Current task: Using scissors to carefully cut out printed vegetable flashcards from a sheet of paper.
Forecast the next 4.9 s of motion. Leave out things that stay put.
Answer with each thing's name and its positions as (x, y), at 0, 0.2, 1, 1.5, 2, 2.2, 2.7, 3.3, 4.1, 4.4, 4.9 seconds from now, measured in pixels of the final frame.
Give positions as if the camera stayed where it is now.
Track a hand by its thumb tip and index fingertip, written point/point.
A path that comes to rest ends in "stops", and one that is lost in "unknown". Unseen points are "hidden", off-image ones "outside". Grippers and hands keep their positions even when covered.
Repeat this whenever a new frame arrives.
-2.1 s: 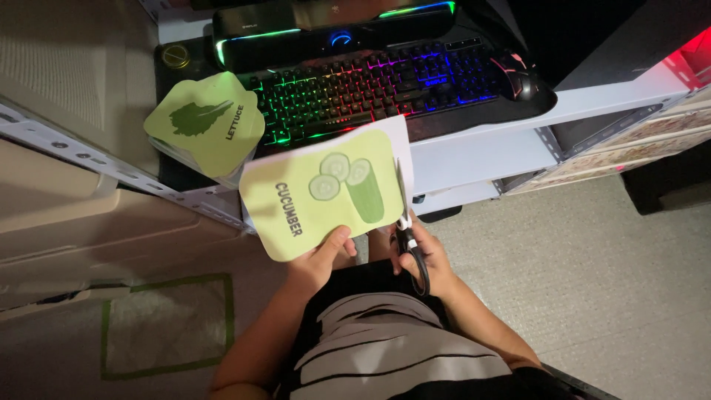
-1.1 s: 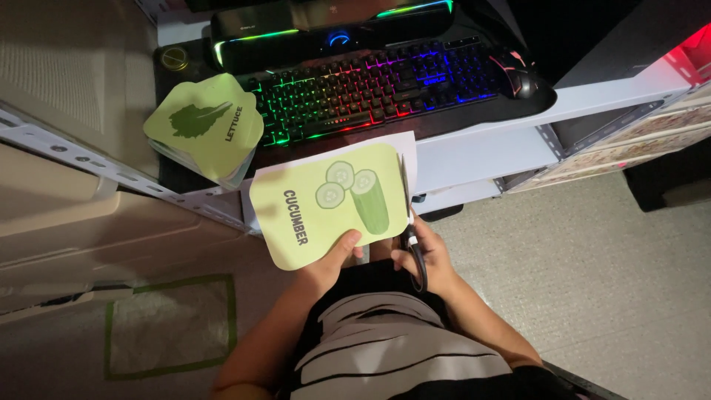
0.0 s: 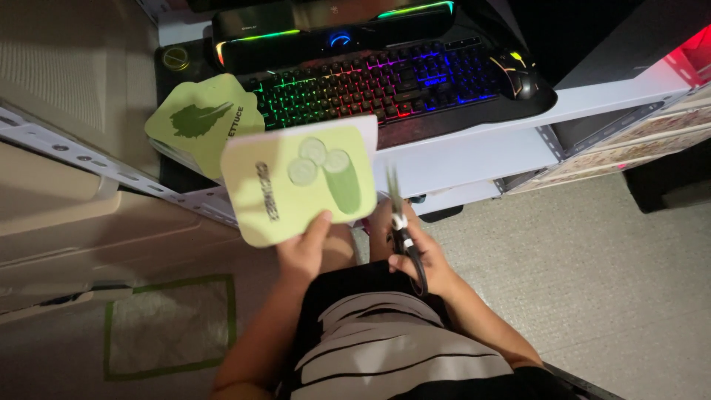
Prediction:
green cucumber flashcard: (299, 182) (319, 175) (322, 148) (337, 179) (342, 193) (343, 194) (344, 197) (342, 197) (332, 183) (329, 180) (323, 176)
black-handled scissors: (401, 231) (383, 238) (389, 257) (410, 223) (418, 215) (420, 215) (422, 215) (421, 215) (415, 217) stops
left hand: (331, 213)/(294, 186) (291, 195)/(254, 160) (308, 195)/(293, 175) (347, 228)/(316, 204) (360, 242)/(330, 219) (359, 244)/(330, 221) (361, 245)/(331, 222) (358, 245)/(330, 222) (348, 234)/(315, 209) (346, 231)/(309, 206) (341, 225)/(304, 204)
right hand: (388, 256)/(385, 224) (377, 269)/(372, 248) (389, 292)/(376, 265) (397, 254)/(400, 195) (402, 249)/(406, 186) (404, 248)/(407, 186) (410, 244)/(410, 187) (412, 240)/(409, 186) (414, 252)/(395, 220) stops

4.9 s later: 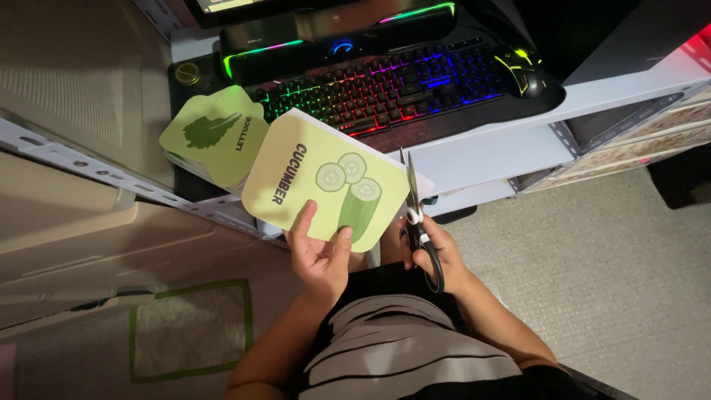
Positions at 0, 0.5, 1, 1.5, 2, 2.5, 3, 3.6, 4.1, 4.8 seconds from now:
green cucumber flashcard: (327, 181) (330, 180) (324, 175) (323, 169) (321, 165) (318, 164) (319, 167) (318, 166) (318, 167) (327, 172)
left hand: (346, 229)/(309, 209) (347, 229)/(311, 205) (344, 224)/(303, 194) (339, 219)/(297, 188) (331, 215)/(289, 185) (323, 213)/(283, 186) (329, 208)/(298, 177) (327, 210)/(297, 177) (328, 213)/(299, 180) (334, 217)/(308, 185)
right hand: (417, 255)/(399, 224) (421, 260)/(399, 225) (419, 263)/(400, 232) (417, 265)/(398, 234) (416, 267)/(399, 239) stops

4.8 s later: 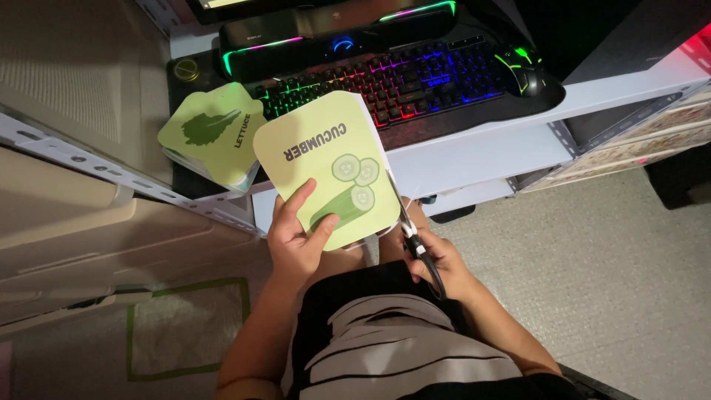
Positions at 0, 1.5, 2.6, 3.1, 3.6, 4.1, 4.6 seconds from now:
green cucumber flashcard: (327, 170) (340, 189) (340, 190) (351, 201) (352, 201) (360, 206) (370, 218)
black-handled scissors: (409, 230) (413, 232) (412, 232) (417, 230) (417, 229) (420, 222) (428, 215)
left hand: (333, 216)/(307, 183) (346, 223)/(325, 188) (349, 225)/(326, 191) (356, 234)/(336, 198) (355, 235)/(336, 198) (362, 241)/(344, 202) (368, 251)/(355, 213)
right hand: (411, 266)/(398, 240) (401, 260)/(396, 236) (399, 256)/(395, 237) (400, 252)/(398, 230) (400, 251)/(399, 231) (401, 247)/(399, 221) (406, 241)/(407, 210)

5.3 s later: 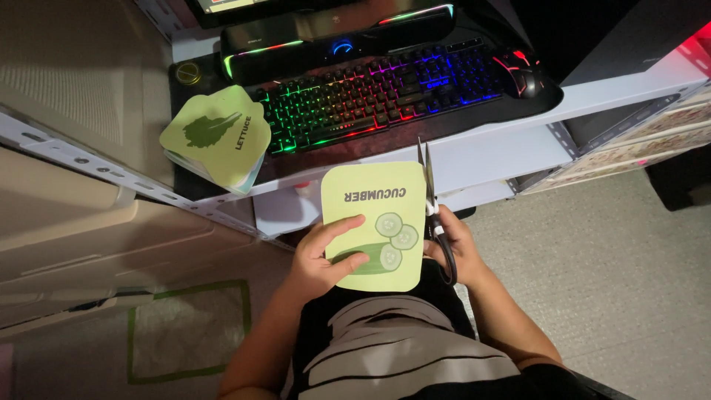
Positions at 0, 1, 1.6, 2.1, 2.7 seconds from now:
green cucumber flashcard: (373, 226) (365, 220) (357, 213) (357, 203) (404, 187)
black-handled scissors: (433, 214) (435, 219) (434, 219) (440, 217) (489, 219)
left hand: (365, 257)/(358, 218) (351, 253)/(348, 210) (339, 244)/(339, 203) (336, 232)/(342, 192) (375, 210)/(390, 174)
right hand: (413, 238)/(414, 215) (423, 247)/(417, 225) (425, 247)/(420, 227) (433, 244)/(429, 223) (476, 244)/(475, 221)

